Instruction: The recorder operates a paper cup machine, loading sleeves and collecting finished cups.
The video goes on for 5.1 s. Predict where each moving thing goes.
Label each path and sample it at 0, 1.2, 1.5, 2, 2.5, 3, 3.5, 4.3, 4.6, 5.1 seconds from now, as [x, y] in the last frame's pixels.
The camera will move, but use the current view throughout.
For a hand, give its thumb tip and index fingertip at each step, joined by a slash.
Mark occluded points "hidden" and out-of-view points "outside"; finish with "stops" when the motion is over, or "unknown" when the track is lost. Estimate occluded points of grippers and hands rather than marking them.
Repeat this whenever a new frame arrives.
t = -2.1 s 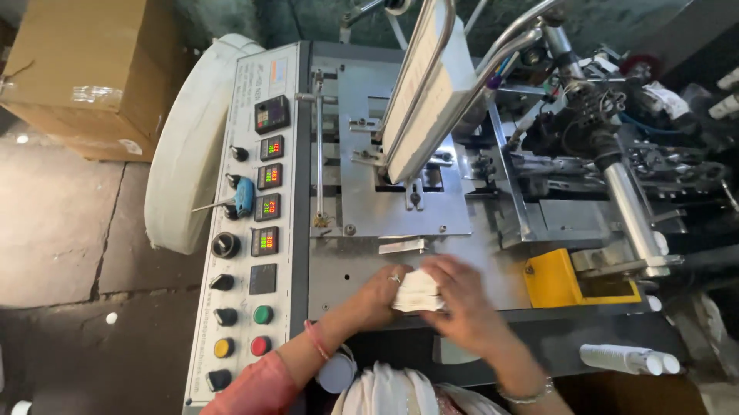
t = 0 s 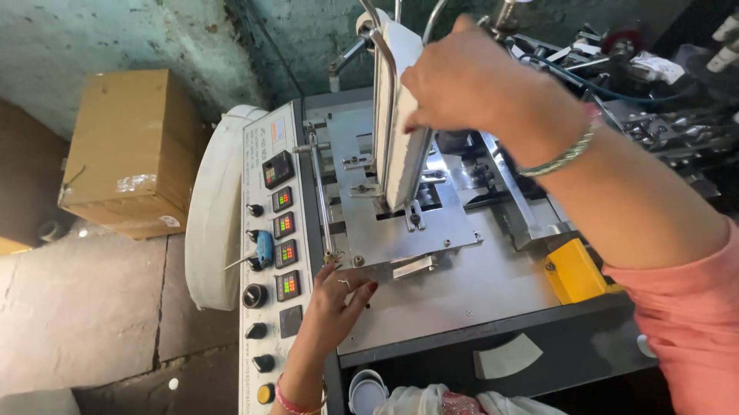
stack of printed paper cup sleeves: [507, 357] [495, 370] [467, 393] [475, 387] [522, 281] [501, 283] [516, 276] [525, 281] stops
small bundle of printed paper cup sleeves: hidden hidden hidden hidden hidden hidden hidden [468, 312] [454, 319] [471, 353]
left hand: [368, 285]/[368, 283] [352, 180]/[360, 193] [398, 235]/[405, 242] [444, 290]/[445, 295] [492, 298]/[508, 279] [487, 321]/[486, 317] [473, 325]/[466, 324] [443, 319]/[446, 313] [435, 327]/[439, 319] [452, 371]/[451, 349]
right hand: [425, 103]/[439, 77] [511, 363]/[523, 347] [473, 396]/[486, 361] [487, 398]/[486, 369] [533, 316]/[533, 301] [505, 295]/[515, 283] [520, 287]/[531, 275] [476, 329]/[476, 313] [459, 331]/[460, 324] [480, 365]/[479, 355]

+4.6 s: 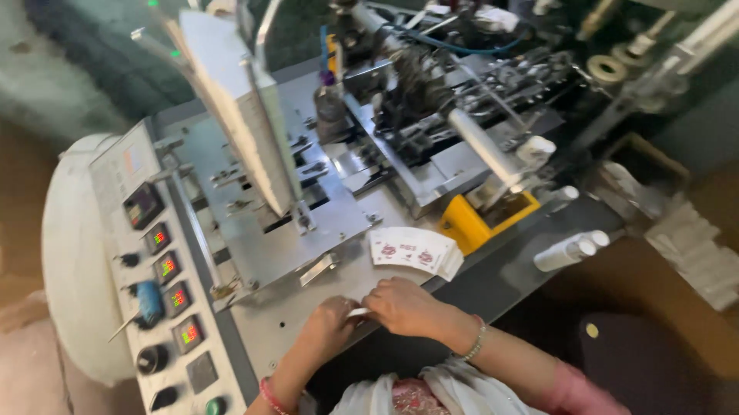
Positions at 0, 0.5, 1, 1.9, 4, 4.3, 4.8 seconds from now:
stack of printed paper cup sleeves: [413, 251] [413, 251] [413, 251] [411, 252] [427, 244] stops
small bundle of printed paper cup sleeves: [359, 311] [373, 345] [373, 347] [340, 310] [349, 294] [349, 294] [354, 298]
left hand: [355, 321]/[357, 311] [376, 360]/[373, 337] [376, 355]/[371, 344] [322, 298]/[320, 297] [342, 351]/[346, 326] [332, 302]/[339, 308] [354, 321]/[334, 290]
right hand: [375, 318]/[375, 310] [392, 348]/[389, 339] [367, 327]/[385, 327] [423, 266]/[425, 252] [352, 328]/[381, 329] [363, 291]/[356, 270] [376, 279]/[379, 274]

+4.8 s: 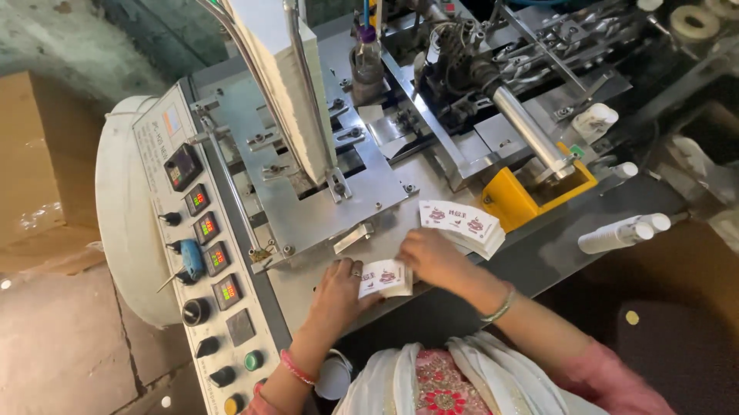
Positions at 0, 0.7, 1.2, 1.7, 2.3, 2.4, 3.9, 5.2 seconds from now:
left hand: [379, 298]/[360, 267] [404, 298]/[404, 298] [416, 352]/[406, 343] [411, 332]/[401, 312] [375, 286]/[375, 287] [372, 276]/[360, 272] [417, 345]/[407, 338] [380, 284]/[355, 249]
right hand: [403, 258]/[406, 253] [435, 287]/[443, 276] [434, 331]/[434, 323] [401, 303]/[422, 293] [386, 276]/[383, 258] [384, 263]/[374, 247] [437, 327]/[435, 319] [404, 244]/[408, 233]

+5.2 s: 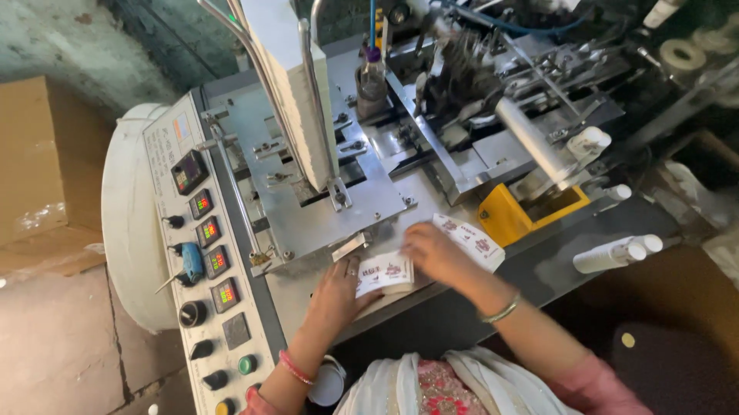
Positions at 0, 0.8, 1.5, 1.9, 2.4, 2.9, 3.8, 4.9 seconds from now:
stack of printed paper cup sleeves: [468, 241] [417, 312] [425, 331] [415, 319] [409, 330] [399, 317] [392, 295] [398, 289]
left hand: [380, 294]/[357, 258] [425, 330]/[421, 306] [412, 347]/[411, 339] [410, 335]/[402, 327] [416, 345]/[408, 321] [391, 328]/[390, 316] [387, 314]/[381, 276] [383, 299]/[378, 271]
right hand: [405, 254]/[410, 244] [445, 330]/[446, 324] [439, 338]/[448, 326] [428, 326]/[439, 316] [430, 327]/[420, 317] [417, 321]/[415, 315] [401, 311]/[396, 277] [412, 313]/[399, 255]

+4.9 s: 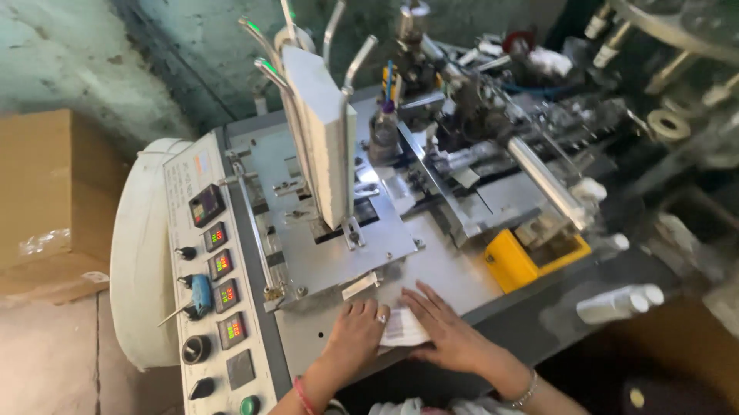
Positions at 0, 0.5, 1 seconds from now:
stack of printed paper cup sleeves: [402, 327] [376, 294] [340, 265]
left hand: [386, 338]/[382, 309] [378, 277]/[349, 224] [321, 275]/[293, 233]
right hand: [414, 353]/[404, 294] [372, 307]/[364, 286] [368, 287]/[363, 271]

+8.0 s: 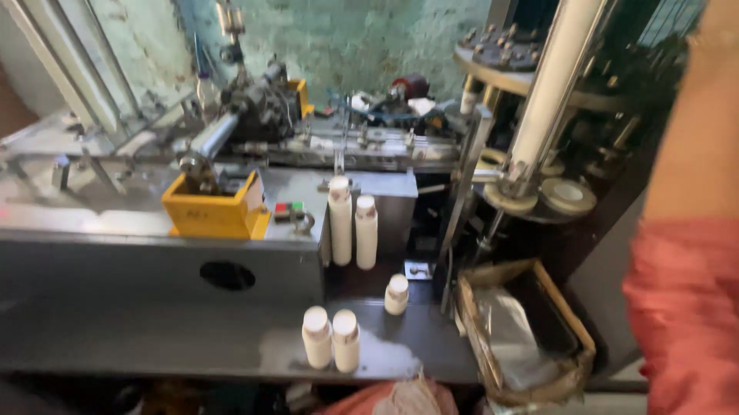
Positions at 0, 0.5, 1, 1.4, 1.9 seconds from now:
long stack of nested paper cups: hidden [372, 393] [393, 327] [386, 328] [390, 318]
left hand: [277, 408]/[280, 393] [265, 377]/[310, 338] [361, 407]/[344, 381] [377, 380]/[356, 364] [360, 369]/[361, 383]
right hand: [639, 91]/[654, 63] outside/[442, 387] [417, 331]/[410, 295] [359, 361]/[358, 326] [364, 352]/[364, 320]

